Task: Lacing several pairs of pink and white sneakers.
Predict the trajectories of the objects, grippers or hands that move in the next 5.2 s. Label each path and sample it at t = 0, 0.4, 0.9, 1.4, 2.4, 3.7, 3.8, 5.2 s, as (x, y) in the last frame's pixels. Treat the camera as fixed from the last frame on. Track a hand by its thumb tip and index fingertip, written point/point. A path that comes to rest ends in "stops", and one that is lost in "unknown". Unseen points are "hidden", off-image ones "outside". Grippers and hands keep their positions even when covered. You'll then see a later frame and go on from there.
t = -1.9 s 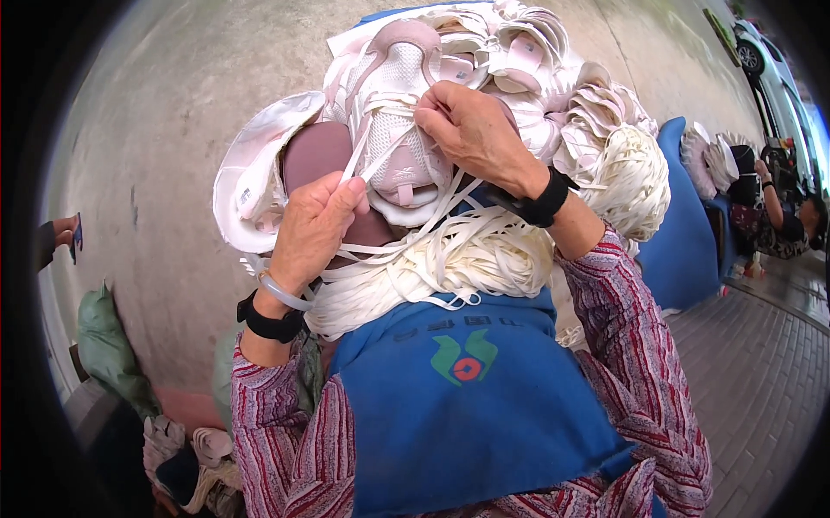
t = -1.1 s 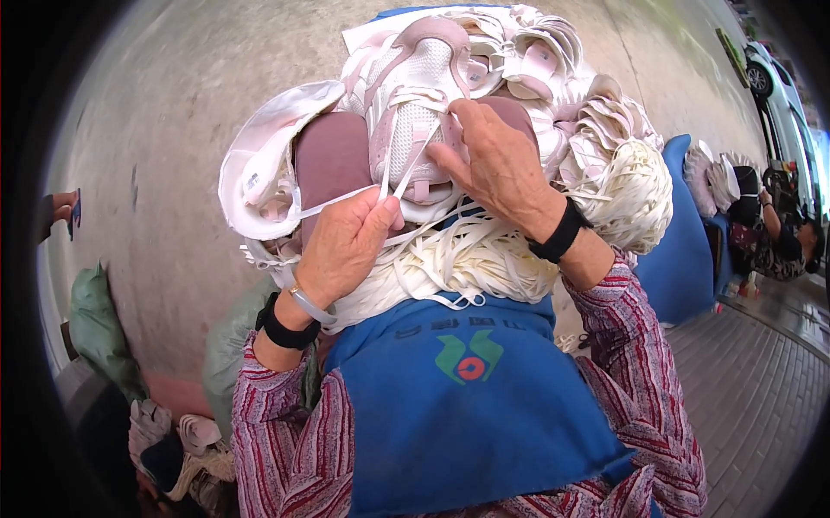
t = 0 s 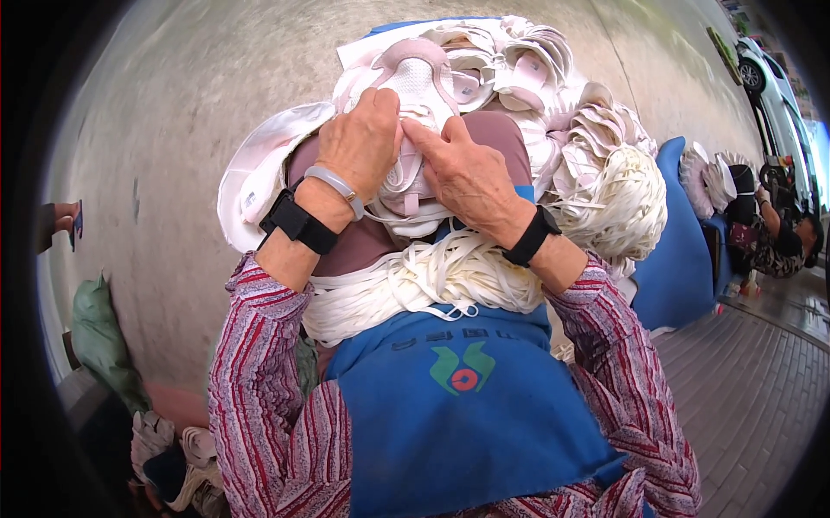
white flat shoelace: (405, 117) (405, 118) (406, 118) (398, 122) (419, 148) (412, 151) stops
left hand: (395, 120)/(388, 112) (392, 126)/(381, 119) (392, 123)/(386, 114) (385, 122)/(363, 136) (445, 262)/(433, 268) (400, 215)/(409, 241) (411, 224)/(415, 247) (431, 266)/(410, 289)
right hand: (434, 165)/(413, 125) (429, 162)/(415, 123) (427, 165)/(412, 131) (429, 160)/(422, 125) (441, 194)/(438, 179) (430, 238)/(422, 230) (437, 229)/(429, 222) (455, 150)/(464, 166)

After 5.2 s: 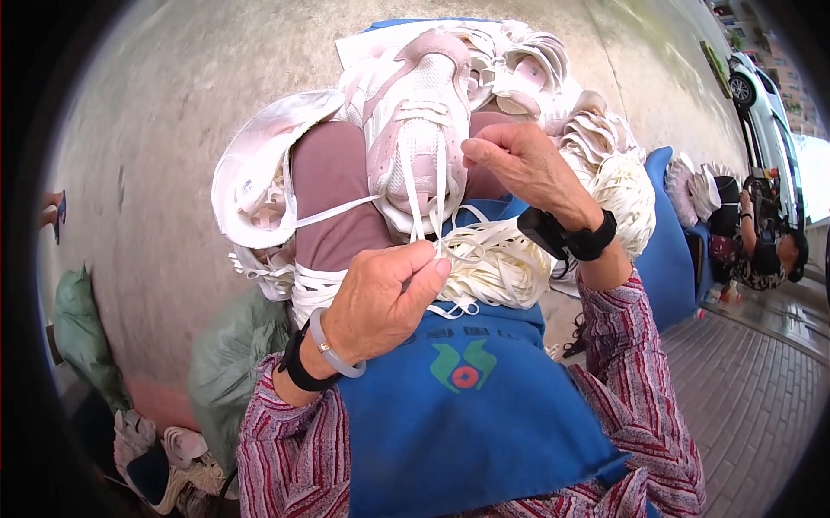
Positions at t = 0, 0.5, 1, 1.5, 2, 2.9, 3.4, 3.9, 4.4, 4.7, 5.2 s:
white flat shoelace: (425, 145) (430, 143) (419, 128) stops
left hand: (445, 261)/(420, 285) (451, 269)/(452, 263) (181, 192)/(189, 222) (83, 253)/(84, 238) (167, 168)/(186, 151) (367, 119)/(350, 129) (362, 124)/(349, 133) (364, 124)/(352, 133) (355, 125)/(347, 136) (350, 127)/(344, 131) (315, 166)/(320, 163)
right hand: (468, 147)/(472, 164) (421, 175)/(395, 195) (478, 168)/(466, 192) (544, 142)/(525, 162) (536, 169)/(535, 177) (506, 147)/(504, 137) (507, 152)/(507, 154) (534, 121)/(533, 116) (532, 138)/(534, 133) (522, 157)/(518, 149) (486, 210)/(486, 199)

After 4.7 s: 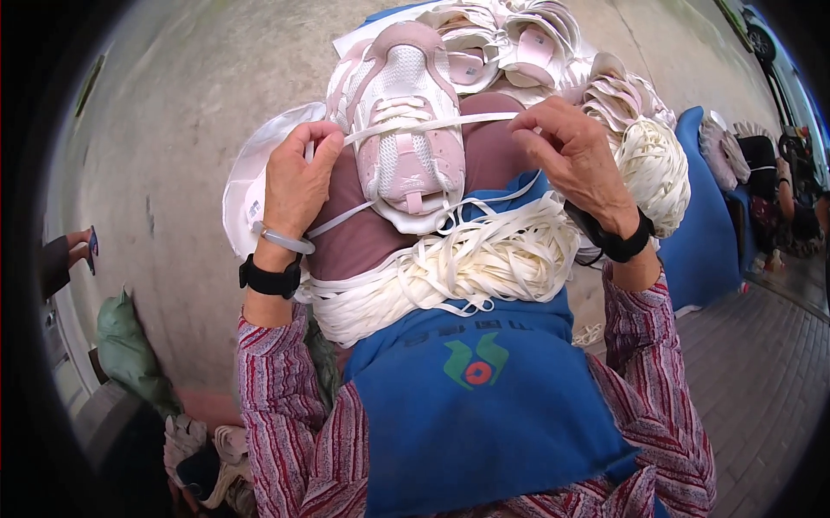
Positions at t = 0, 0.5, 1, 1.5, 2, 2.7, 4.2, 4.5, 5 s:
white flat shoelace: (405, 123) (405, 120) (404, 121) (407, 120) (408, 120) (408, 121) (387, 128) stops
left hand: (338, 135)/(337, 139) (309, 180)/(317, 175) (340, 177)/(345, 174) (358, 138)/(360, 144) (360, 134)/(362, 146) (362, 132)/(362, 142) (305, 165)/(317, 173) (315, 167)/(325, 174) (313, 167)/(322, 171)
right hand: (523, 140)/(519, 131) (496, 199)/(495, 188) (549, 159)/(547, 150) (492, 203)/(491, 195) (523, 158)/(523, 147) (480, 148)/(480, 145) (446, 180)/(451, 200) (363, 285)/(370, 280) (338, 376)/(339, 357)

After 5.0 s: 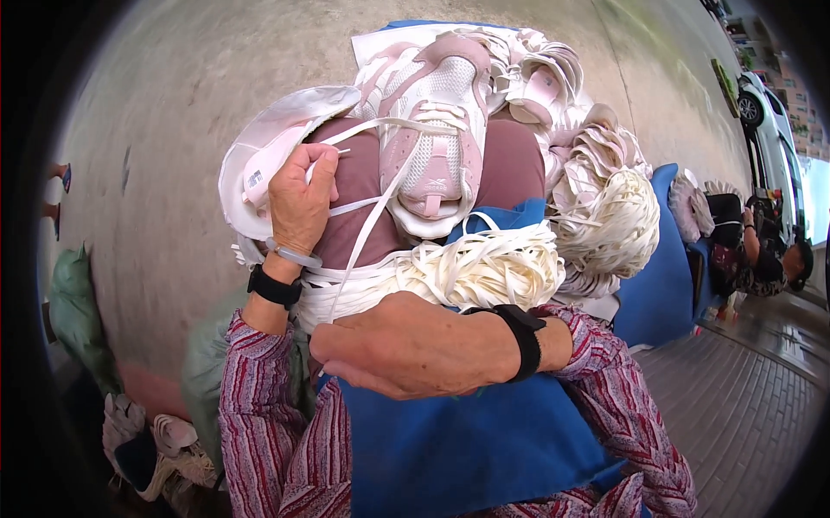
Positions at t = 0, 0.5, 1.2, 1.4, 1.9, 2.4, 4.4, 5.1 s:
left hand: (333, 152)/(338, 158) (327, 150)/(331, 154) (327, 153)/(329, 156) (326, 155)/(330, 158) (341, 182)/(349, 178) (337, 180)/(346, 173) unknown
right hand: (341, 371)/(345, 350) (380, 334)/(383, 318) (460, 220)/(451, 226) (473, 202)/(459, 206) (417, 220)/(406, 219) (420, 223)/(406, 225) (439, 215)/(436, 204) (456, 152)/(454, 146)

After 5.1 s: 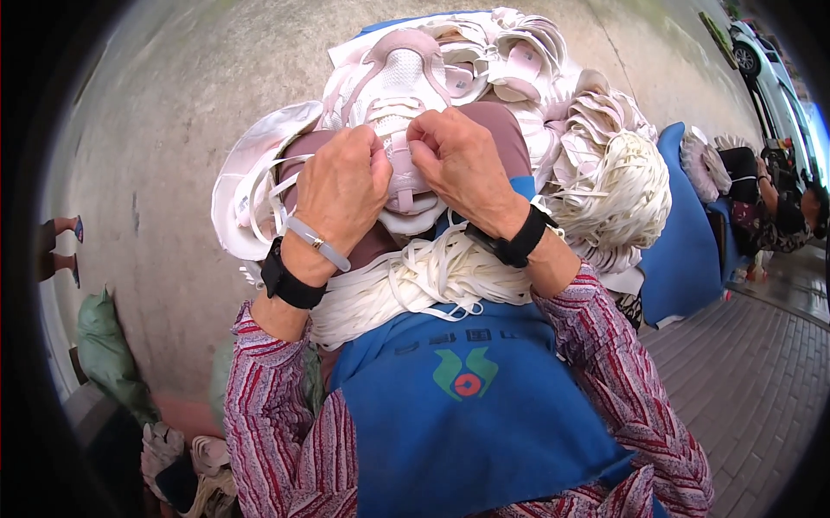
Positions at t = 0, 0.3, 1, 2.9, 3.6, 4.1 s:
left hand: (378, 150)/(370, 150) (376, 146)/(368, 146) (383, 141)/(386, 129) (56, 287)/(64, 286) (350, 135)/(339, 129) (367, 138)/(370, 126)
right hand: (420, 144)/(417, 138) (417, 143)/(416, 139) (416, 146)/(415, 141) (666, 142)/(668, 152) (446, 150)/(448, 136) (431, 155)/(435, 145)

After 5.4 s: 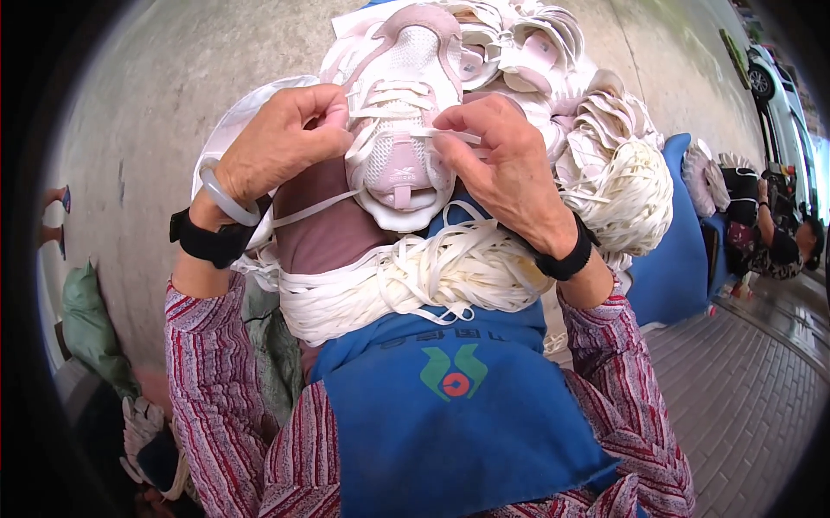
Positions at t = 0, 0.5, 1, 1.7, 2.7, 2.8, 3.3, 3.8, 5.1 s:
white flat shoelace: (394, 114) (365, 132) (405, 126) (392, 114) (399, 112) (401, 114) (402, 109) (396, 111) (405, 113)
left hand: (349, 143)/(327, 140) (357, 153)/(351, 137) (366, 151)/(355, 145) (355, 128)/(349, 108) (329, 115)/(322, 113) (330, 120)/(323, 120) (308, 131)/(306, 124) (340, 140)/(343, 142) (350, 112)/(356, 119)
right hand: (443, 142)/(443, 131) (370, 139)/(378, 133) (447, 221)/(428, 211) (808, 303)/(786, 339) (600, 147)/(599, 144) (561, 143)/(563, 135) (497, 132)/(496, 124) (518, 127)/(487, 124) (503, 192)/(502, 181)

